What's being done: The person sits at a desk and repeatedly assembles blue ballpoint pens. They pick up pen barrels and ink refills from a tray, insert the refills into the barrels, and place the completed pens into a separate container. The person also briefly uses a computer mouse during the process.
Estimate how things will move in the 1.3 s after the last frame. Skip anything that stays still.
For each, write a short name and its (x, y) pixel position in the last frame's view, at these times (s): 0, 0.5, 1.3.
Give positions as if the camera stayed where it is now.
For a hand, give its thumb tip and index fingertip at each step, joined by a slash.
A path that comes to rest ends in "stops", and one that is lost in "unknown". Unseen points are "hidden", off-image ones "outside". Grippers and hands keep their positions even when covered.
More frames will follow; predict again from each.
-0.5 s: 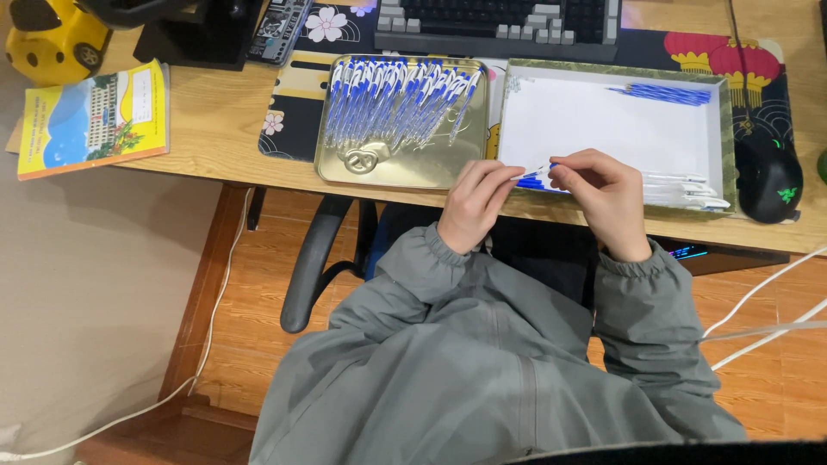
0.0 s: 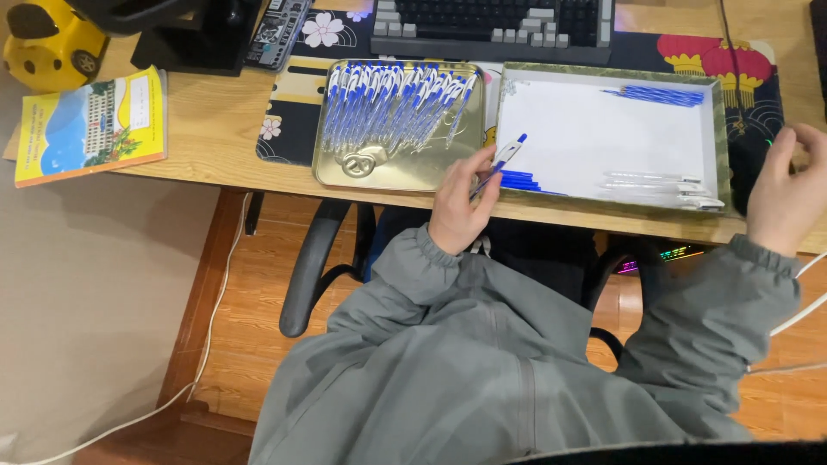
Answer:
blue and white ballpoint pen: (500, 163) (489, 145) (487, 163)
left hand: (498, 179)/(492, 148) (486, 168)/(476, 133) (497, 175)/(464, 128)
right hand: (791, 132)/(791, 131) (744, 164)/(768, 138) (738, 157)/(751, 136)

